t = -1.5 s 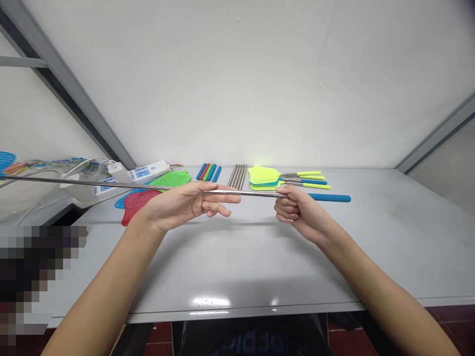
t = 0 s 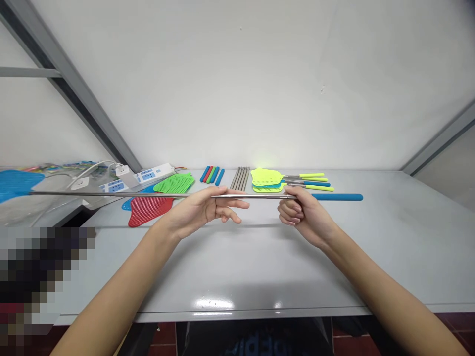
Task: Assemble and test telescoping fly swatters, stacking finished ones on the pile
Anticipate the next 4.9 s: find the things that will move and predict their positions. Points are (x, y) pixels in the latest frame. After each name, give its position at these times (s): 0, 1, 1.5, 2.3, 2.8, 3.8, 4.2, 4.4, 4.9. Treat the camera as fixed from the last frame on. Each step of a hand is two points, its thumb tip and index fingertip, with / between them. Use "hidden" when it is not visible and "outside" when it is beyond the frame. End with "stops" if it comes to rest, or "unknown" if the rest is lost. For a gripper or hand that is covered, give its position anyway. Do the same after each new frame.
blue telescoping fly swatter: (171, 195) (161, 207) (155, 209) (158, 209) (162, 210) (158, 210) (160, 204) stops
left hand: (226, 189)/(243, 195) (250, 211)/(256, 231) (252, 213)/(257, 236) (253, 206)/(256, 235) (254, 208)/(257, 239) (249, 205)/(236, 224) (243, 200)/(226, 216) (241, 199)/(224, 215) (238, 198)/(220, 213)
right hand: (287, 188)/(304, 210) (262, 210)/(269, 233) (259, 216)/(267, 240) (263, 210)/(269, 240) (263, 208)/(269, 241) (265, 207)/(281, 229) (270, 203)/(286, 222) (271, 202)/(288, 221) (273, 201)/(291, 219)

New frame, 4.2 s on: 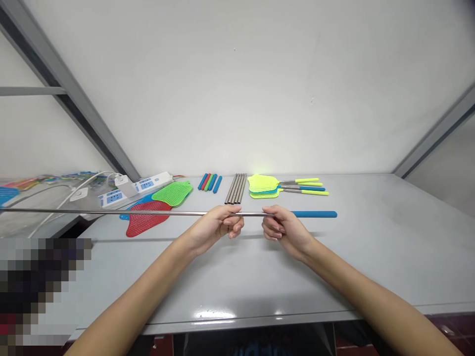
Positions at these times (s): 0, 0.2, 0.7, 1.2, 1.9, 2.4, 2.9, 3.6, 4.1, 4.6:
left hand: (240, 207)/(223, 223) (238, 206)/(221, 222) (235, 205)/(217, 220) (230, 204)/(213, 219) (224, 201)/(205, 219) (223, 202)/(207, 219) (236, 204)/(224, 224) (243, 210)/(232, 229) (247, 211)/(240, 236) (246, 213)/(237, 241)
right hand: (266, 209)/(282, 228) (267, 208)/(284, 226) (268, 207)/(287, 224) (269, 207)/(287, 222) (272, 205)/(289, 220) (273, 202)/(290, 219) (275, 202)/(288, 223) (264, 210)/(273, 237) (262, 213)/(269, 241) (262, 212)/(268, 241)

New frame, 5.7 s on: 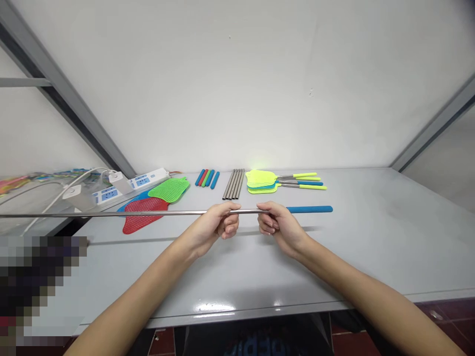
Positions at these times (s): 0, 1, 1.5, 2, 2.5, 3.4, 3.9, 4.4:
blue telescoping fly swatter: (150, 213) (155, 207) (155, 204) (156, 202) (157, 202) (165, 203) (161, 214) (165, 219)
left hand: (240, 206)/(225, 223) (231, 199)/(212, 213) (229, 197)/(207, 210) (225, 196)/(202, 208) (223, 196)/(199, 208) (230, 196)/(206, 212) (243, 208)/(224, 227) (249, 212)/(233, 233)
right hand: (260, 206)/(276, 224) (272, 198)/(291, 210) (275, 197)/(294, 207) (277, 195)/(295, 206) (278, 195)/(296, 206) (285, 194)/(302, 210) (262, 205)/(271, 227) (259, 207)/(252, 218)

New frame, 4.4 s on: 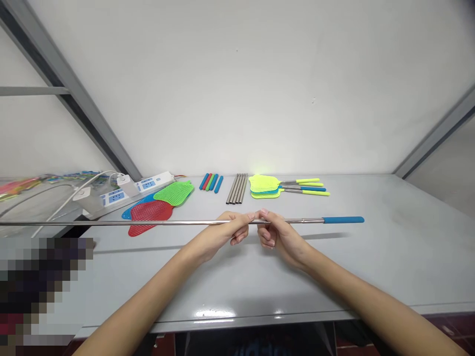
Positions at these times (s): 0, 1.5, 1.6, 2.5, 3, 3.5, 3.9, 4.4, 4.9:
blue telescoping fly swatter: (172, 222) (201, 205) (199, 202) (241, 210) (267, 211) (261, 212) (265, 220) (285, 218) (297, 216)
left hand: (254, 217)/(237, 237) (233, 198)/(235, 207) (225, 194)/(230, 199) (221, 197)/(229, 202) (226, 202)/(235, 210) (236, 203)/(249, 215) (246, 208)/(258, 224) (247, 210)/(263, 229) (245, 207)/(267, 222)
right hand: (264, 212)/(256, 223) (271, 203)/(260, 203) (279, 198)/(268, 200) (276, 203)/(263, 209) (277, 203)/(266, 207) (271, 207)/(256, 208) (270, 203)/(248, 208) (270, 207)/(248, 208) (272, 205)/(250, 203)

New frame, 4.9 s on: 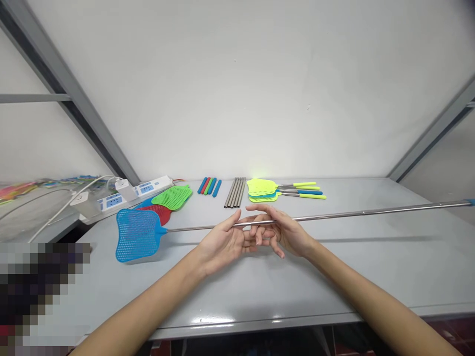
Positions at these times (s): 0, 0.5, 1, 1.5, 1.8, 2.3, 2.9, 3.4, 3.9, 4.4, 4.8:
blue telescoping fly swatter: (293, 220) (298, 216) (300, 208) (280, 215) (273, 217) (271, 222) (284, 228) (288, 230) (285, 234) (286, 230) (270, 225)
left hand: (243, 210)/(264, 226) (243, 213)/(262, 221) (227, 202)/(238, 205) (238, 212)/(253, 220) (239, 212)/(254, 229) (242, 219)/(257, 241) (244, 223)/(261, 249) (246, 227)/(251, 260) (251, 230)/(246, 267) (249, 228)/(251, 259) (246, 222)/(242, 246)
right hand: (270, 209)/(248, 207) (271, 206)/(250, 205) (281, 200)/(265, 201) (274, 204)/(270, 211) (271, 206)/(271, 227) (268, 215)/(271, 242) (262, 222)/(264, 252) (260, 226)/(263, 257) (258, 230)/(269, 261) (257, 226)/(265, 254) (263, 218)/(269, 236)

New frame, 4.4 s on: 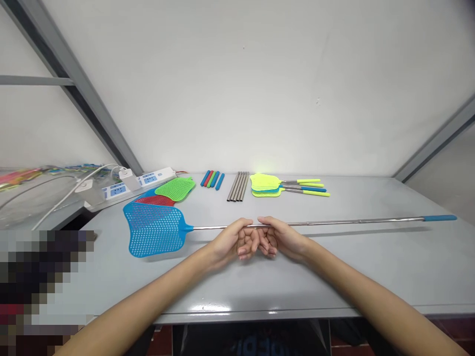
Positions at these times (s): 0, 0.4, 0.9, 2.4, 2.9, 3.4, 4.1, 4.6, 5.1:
blue telescoping fly swatter: (289, 224) (273, 219) (265, 215) (330, 221) (333, 223) (333, 222) (322, 222) (338, 221) (338, 222)
left hand: (253, 221)/(254, 251) (250, 215)/(246, 238) (242, 205)/(243, 227) (214, 198)/(229, 207) (218, 202)/(233, 212) (221, 206)/(236, 216) (226, 209)/(242, 220) (228, 208)/(236, 216) (226, 205)/(231, 214)
right hand: (260, 219)/(268, 247) (267, 211)/(272, 230) (267, 208)/(275, 225) (271, 209)/(272, 231) (269, 211)/(269, 234) (267, 212)/(266, 236) (265, 215)/(264, 238) (263, 213)/(265, 236) (263, 212)/(266, 234)

